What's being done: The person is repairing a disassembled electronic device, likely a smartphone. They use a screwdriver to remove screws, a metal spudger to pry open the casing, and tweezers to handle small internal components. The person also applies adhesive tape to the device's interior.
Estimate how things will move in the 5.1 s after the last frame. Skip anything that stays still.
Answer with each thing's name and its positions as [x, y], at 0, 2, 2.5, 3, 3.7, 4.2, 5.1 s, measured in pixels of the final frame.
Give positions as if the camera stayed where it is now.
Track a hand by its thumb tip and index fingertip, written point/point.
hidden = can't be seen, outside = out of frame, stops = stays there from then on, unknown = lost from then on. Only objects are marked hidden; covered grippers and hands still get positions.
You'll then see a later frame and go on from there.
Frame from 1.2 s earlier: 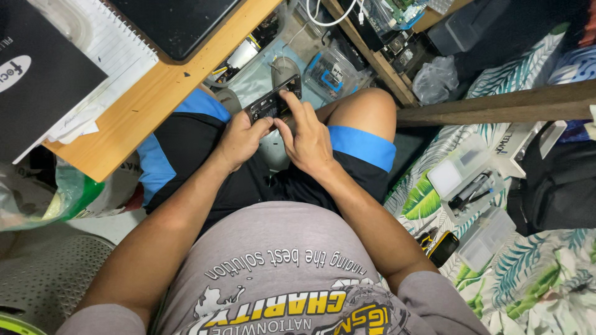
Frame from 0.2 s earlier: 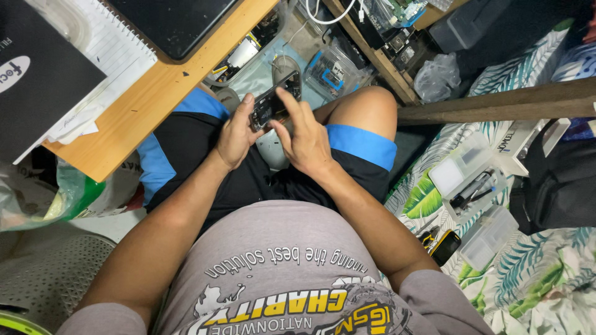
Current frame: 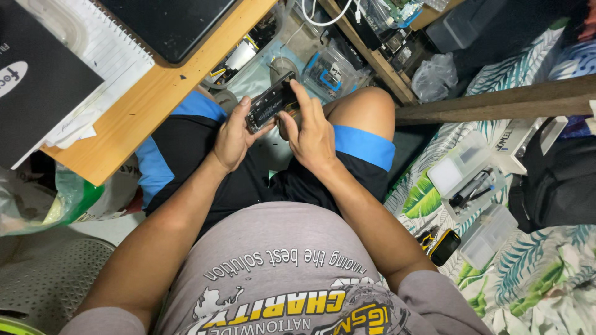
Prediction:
opened smartphone with exposed battery: [272, 101] [266, 88] [262, 93] [258, 91] [266, 94] [266, 95] [256, 107]
left hand: [243, 100]/[269, 100] [243, 80]/[271, 82] [240, 85]/[268, 82] [240, 89]/[260, 78] [250, 95]/[263, 79] [252, 97]/[263, 79] [246, 98]/[266, 91]

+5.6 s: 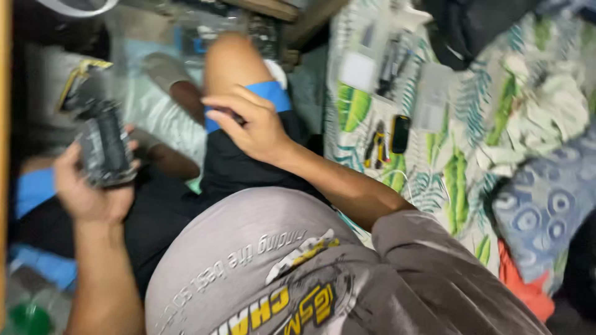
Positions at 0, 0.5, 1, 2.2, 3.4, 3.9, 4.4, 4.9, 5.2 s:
opened smartphone with exposed battery: [104, 146] [60, 156] [65, 157] [80, 136] [104, 139] [83, 141] [84, 140] stops
thin metal spudger: hidden [366, 124] [363, 130] [354, 103] [159, 106] [161, 127] [150, 139] [159, 120] [161, 118]
left hand: [71, 147]/[108, 128] [41, 154]/[57, 145] [47, 149]/[63, 143] [43, 148]/[81, 128] [73, 140]/[104, 118] [47, 147]/[80, 120] [48, 146]/[82, 120] [50, 144]/[86, 119] [49, 145]/[87, 120]
right hand: [215, 117]/[211, 106] [379, 122]/[379, 119] [363, 139]/[361, 135] [344, 112]/[345, 113] [145, 113]/[138, 114] [145, 137]/[135, 131] [136, 145]/[124, 141] [147, 130]/[136, 127] [148, 127]/[138, 126]

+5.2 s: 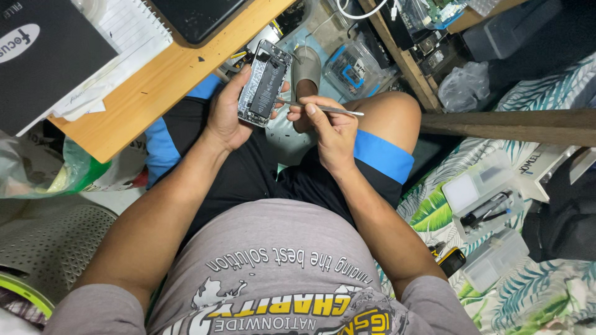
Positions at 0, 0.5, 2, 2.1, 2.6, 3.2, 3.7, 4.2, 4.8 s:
opened smartphone with exposed battery: [264, 83] [262, 83] [269, 88] [269, 86] [275, 89] [275, 96] [266, 100] [262, 100] [269, 102]
thin metal spudger: [320, 107] [320, 106] [320, 104] [328, 103] [335, 101] [334, 103] [324, 105] [319, 102] [329, 104]
left hand: [244, 66]/[275, 69] [242, 65]/[274, 69] [247, 69]/[280, 72] [248, 70]/[280, 72] [258, 76]/[285, 79] [264, 83]/[282, 74] [243, 70]/[281, 83] [237, 67]/[281, 75] [244, 72]/[283, 82]
right hand: [311, 107]/[303, 100] [314, 106]/[306, 99] [318, 103]/[310, 98] [322, 101]/[315, 98] [328, 94]/[322, 94] [320, 95]/[313, 94] [313, 98]/[305, 97] [317, 94]/[306, 96] [320, 95]/[311, 94]

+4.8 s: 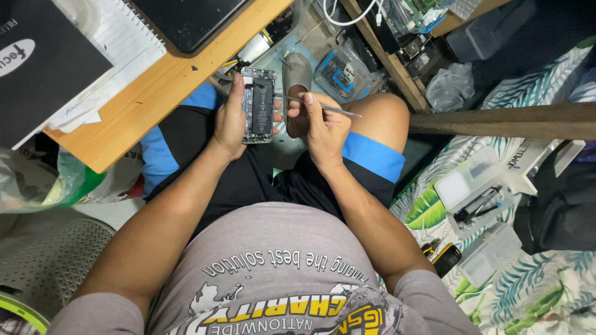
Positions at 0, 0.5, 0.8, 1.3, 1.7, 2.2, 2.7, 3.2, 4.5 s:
left hand: [232, 76]/[271, 85] [240, 82]/[271, 92] [233, 79]/[271, 86] [235, 77]/[276, 84] [237, 79]/[275, 86] [234, 77]/[280, 86] [236, 80]/[275, 100] [239, 81]/[280, 86] [240, 83]/[279, 94]

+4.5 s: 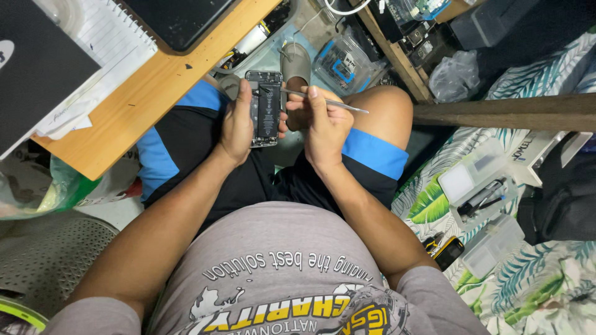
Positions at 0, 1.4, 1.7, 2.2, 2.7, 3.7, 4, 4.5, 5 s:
opened smartphone with exposed battery: [264, 108] [267, 110] [260, 104] [257, 102] [258, 103] [250, 97] stops
thin metal spudger: [324, 100] [318, 99] [320, 99] [317, 104] [314, 105] [307, 111] stops
left hand: [239, 82]/[280, 92] [245, 78]/[286, 96] [236, 76]/[279, 85] [231, 74]/[276, 80] [232, 74]/[276, 84] [220, 69]/[263, 78] stops
right hand: [314, 91]/[303, 89] [313, 90]/[299, 89] [312, 92]/[300, 92] [305, 98]/[295, 100] [300, 101]/[291, 103] [290, 108]/[281, 112] [290, 106]/[280, 111] stops

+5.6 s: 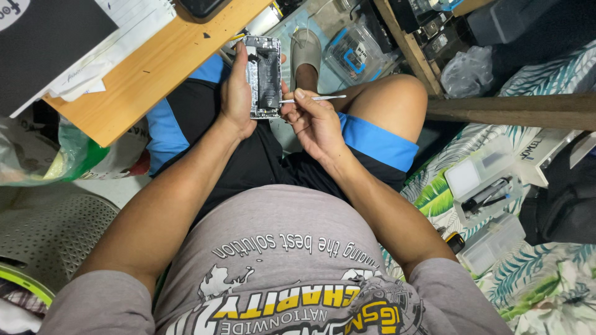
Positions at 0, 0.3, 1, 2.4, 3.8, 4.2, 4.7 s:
thin metal spudger: [313, 99] [317, 96] [320, 91] [326, 94] [325, 94] [333, 91] [325, 96]
left hand: [237, 44]/[282, 57] [236, 48]/[281, 59] [229, 45]/[278, 52] [240, 48]/[288, 63] [241, 49]/[290, 64] [239, 48]/[289, 61] [247, 51]/[294, 70]
right hand: [301, 91]/[289, 96] [301, 92]/[290, 96] [321, 79]/[304, 84] [322, 85]/[309, 99] [325, 84]/[308, 96] [337, 82]/[320, 93] [321, 85]/[303, 99]

